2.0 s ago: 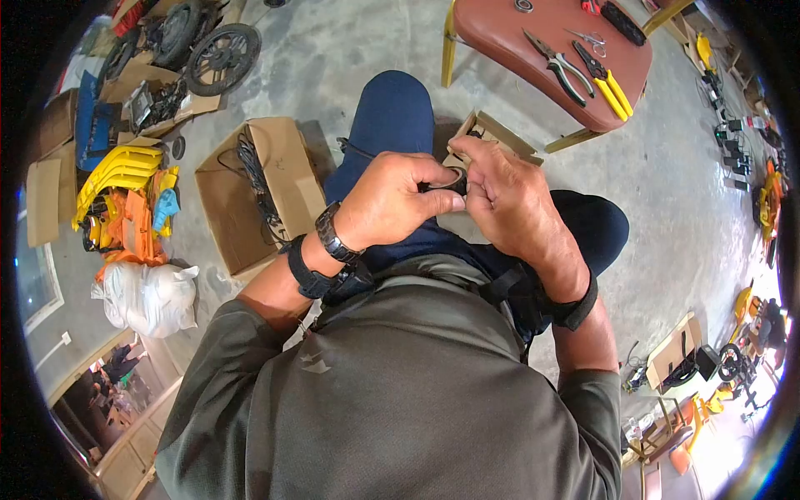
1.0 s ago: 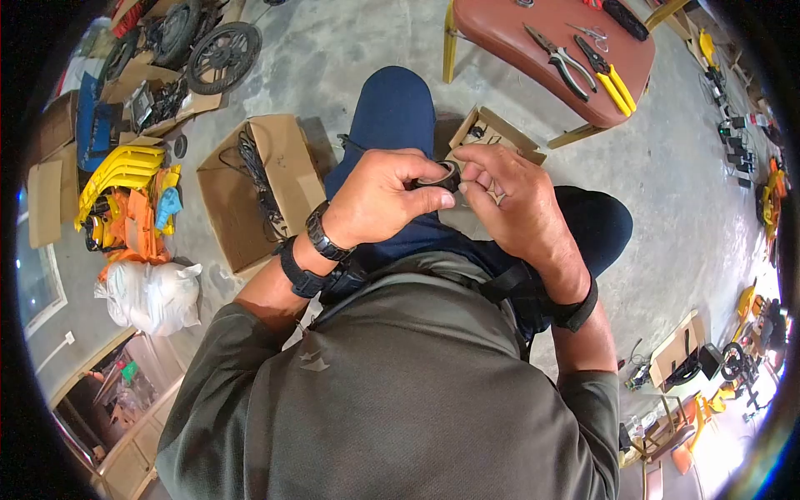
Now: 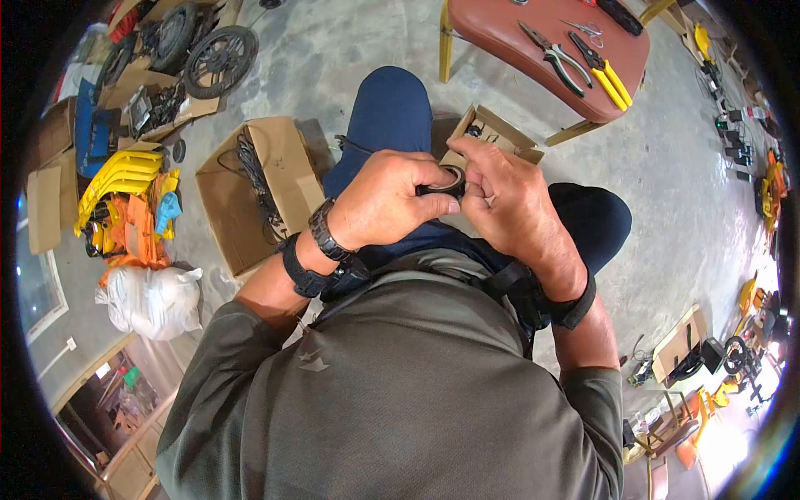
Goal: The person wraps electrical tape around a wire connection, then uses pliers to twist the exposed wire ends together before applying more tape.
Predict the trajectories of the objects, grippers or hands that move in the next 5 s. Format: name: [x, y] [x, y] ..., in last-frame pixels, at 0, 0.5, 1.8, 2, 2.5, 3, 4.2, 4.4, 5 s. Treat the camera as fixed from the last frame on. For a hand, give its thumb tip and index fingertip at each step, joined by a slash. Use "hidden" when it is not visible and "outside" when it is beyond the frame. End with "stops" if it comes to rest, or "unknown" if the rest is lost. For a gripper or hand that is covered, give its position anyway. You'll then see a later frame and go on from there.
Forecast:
roll of black electrical tape: [448, 181] [449, 177] [453, 168] [456, 162] [459, 167] [465, 170] [474, 191] [491, 172] [541, 242]
black cable with spliced wire ends: [455, 194] [474, 189] [473, 193] [477, 193] [480, 193] [485, 196] [493, 204] [496, 202] [479, 193]
left hand: [451, 209]/[450, 184] [450, 206]/[448, 181] [456, 198]/[454, 172] [462, 195]/[460, 168] [463, 193]/[465, 170] [470, 197]/[468, 173] [460, 217]/[465, 196] [462, 205]/[471, 175] [462, 195]/[471, 180]
right hand: [478, 183]/[458, 144] [493, 176]/[487, 155] [481, 179]/[483, 174] [487, 174]/[489, 171] [498, 174]/[492, 172] [512, 174]/[503, 168] [533, 167]/[526, 169] [564, 164]/[554, 157] [562, 229]/[549, 223]

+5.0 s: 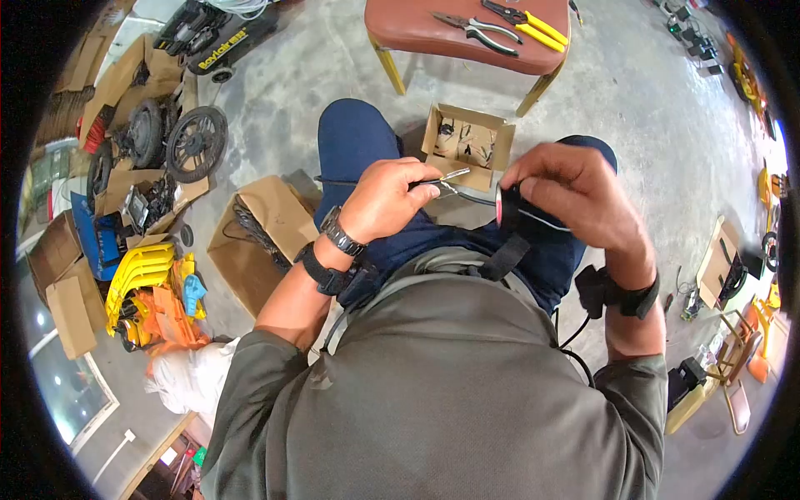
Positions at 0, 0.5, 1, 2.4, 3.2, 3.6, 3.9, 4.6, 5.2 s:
roll of black electrical tape: [508, 206] [492, 199] [502, 151] [526, 158] [528, 173] [538, 178] [530, 180] [495, 173] [489, 166]
black cable with spliced wire ends: [446, 184] [475, 143] [493, 123] [502, 138] [490, 167] [472, 168] [474, 164] [496, 127] [495, 126]
left hand: [431, 192]/[435, 175] [467, 147]/[468, 143] [491, 142]/[491, 108] [500, 151]/[501, 142] [480, 165]/[482, 156] [447, 163]/[451, 139] [460, 169]/[461, 159] [480, 120]/[484, 119] [481, 117]/[486, 116]
right hand: [522, 186]/[509, 184] [514, 179]/[504, 182] [536, 117]/[524, 122] [522, 164]/[511, 132] [517, 182]/[515, 160] [531, 179]/[530, 166] [515, 186]/[518, 172] [498, 155]/[483, 147] [507, 161]/[489, 133]

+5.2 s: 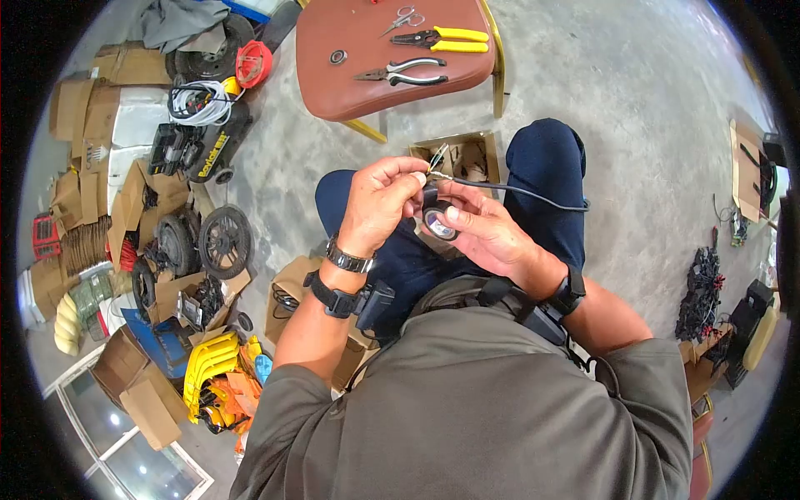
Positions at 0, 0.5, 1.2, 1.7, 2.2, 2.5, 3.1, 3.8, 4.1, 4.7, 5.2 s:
left hand: [419, 175]/[427, 168] [422, 180]/[430, 168] [425, 185]/[430, 160] [424, 188]/[433, 158] [424, 188]/[430, 159] [426, 194]/[437, 159] [426, 191]/[435, 158] [428, 196]/[439, 159] [427, 197]/[438, 159] [427, 197]/[440, 159] [432, 192]/[439, 153]

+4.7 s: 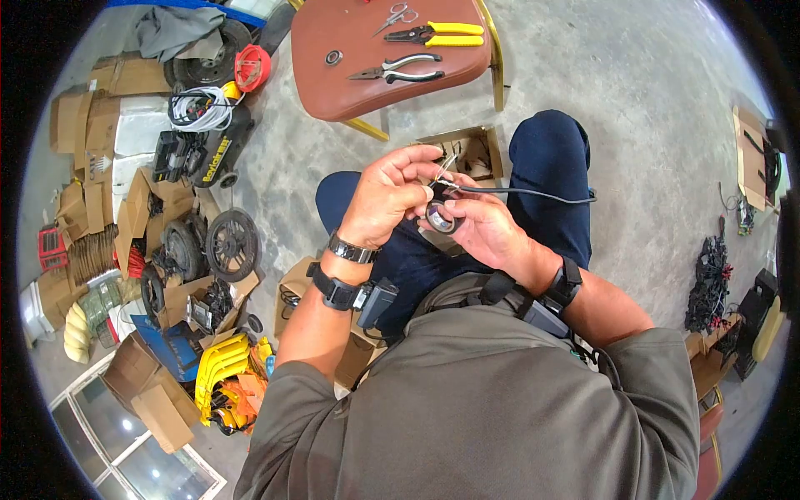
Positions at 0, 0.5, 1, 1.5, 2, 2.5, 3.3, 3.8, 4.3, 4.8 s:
roll of black electrical tape: [441, 216] [440, 221] [451, 220] [465, 197] [470, 173] [482, 158] [485, 159] [469, 148] [455, 146] [444, 147]
left hand: [426, 194]/[438, 155] [431, 189]/[437, 149] [429, 186]/[438, 149] [427, 187]/[437, 150] [427, 196]/[441, 155] [432, 191]/[441, 153] [443, 186]/[439, 154] [442, 193]/[432, 155] stops
right hand: [451, 205]/[433, 176] [447, 202]/[428, 197] [457, 206]/[443, 200] [460, 231]/[448, 180] [456, 213]/[455, 154] [463, 190]/[467, 143] [470, 191]/[470, 145] [460, 176]/[456, 150] [449, 148]/[442, 153] [434, 149]/[432, 167]

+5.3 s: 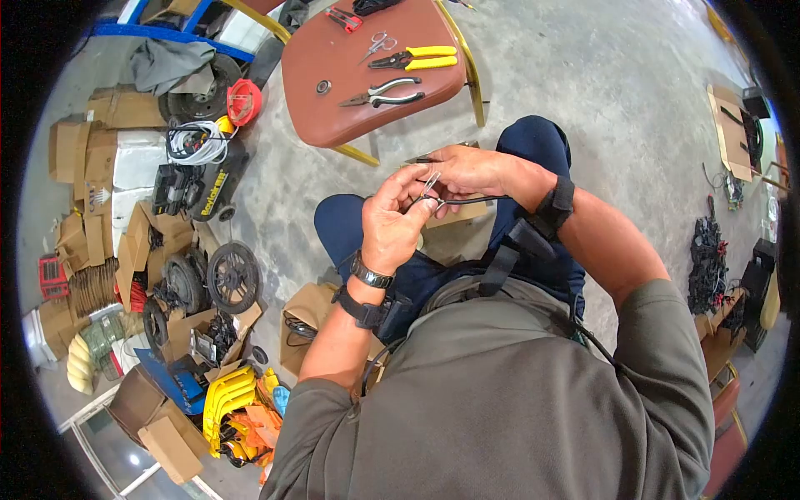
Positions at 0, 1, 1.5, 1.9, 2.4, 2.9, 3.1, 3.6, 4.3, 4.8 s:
roll of black electrical tape: [422, 164] [427, 218] [430, 212] [429, 216] [444, 221] [457, 204] [445, 212] [445, 189] [447, 163] [430, 182]
left hand: [436, 205]/[427, 166] [428, 200]/[424, 168] [421, 190]/[422, 171] [419, 189]/[421, 172] [417, 190]/[419, 168] [418, 188]/[418, 167] [421, 190]/[421, 169] [420, 191]/[420, 171] [427, 208]/[415, 172] [426, 211]/[424, 186]
right hand: [415, 169]/[419, 188] [462, 187]/[464, 180] [456, 217]/[450, 202] [455, 248]/[433, 228] [476, 233]/[449, 206] [473, 203]/[452, 180] [471, 212]/[443, 193] [463, 181]/[448, 158] [454, 160]/[450, 156] [441, 192]/[441, 197]

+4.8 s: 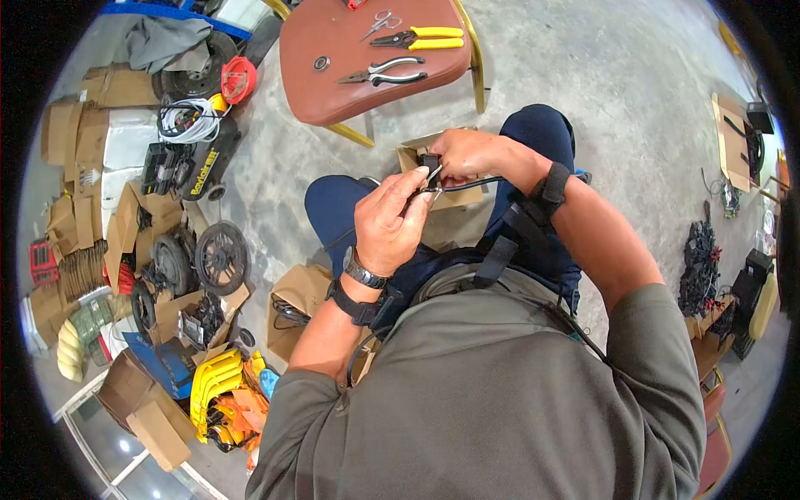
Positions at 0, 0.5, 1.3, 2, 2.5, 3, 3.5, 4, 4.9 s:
roll of black electrical tape: [429, 165] [434, 163] [429, 199] [423, 210] [426, 220] [420, 216] [417, 222] [454, 169] [438, 155]
left hand: [425, 194]/[424, 168] [427, 191]/[425, 158] [424, 178]/[420, 145] [420, 188]/[426, 160] [419, 188]/[427, 166] [420, 185]/[425, 163] [411, 178]/[417, 162] [414, 175]/[413, 150] [426, 186]/[418, 151]
right hand: [440, 175]/[440, 181] [445, 183]/[444, 177] [465, 214]/[442, 190] [461, 216]/[443, 200] [459, 224]/[435, 195] [443, 251]/[424, 243] [452, 261]/[428, 247] [487, 191]/[465, 146] [450, 130]/[435, 142]

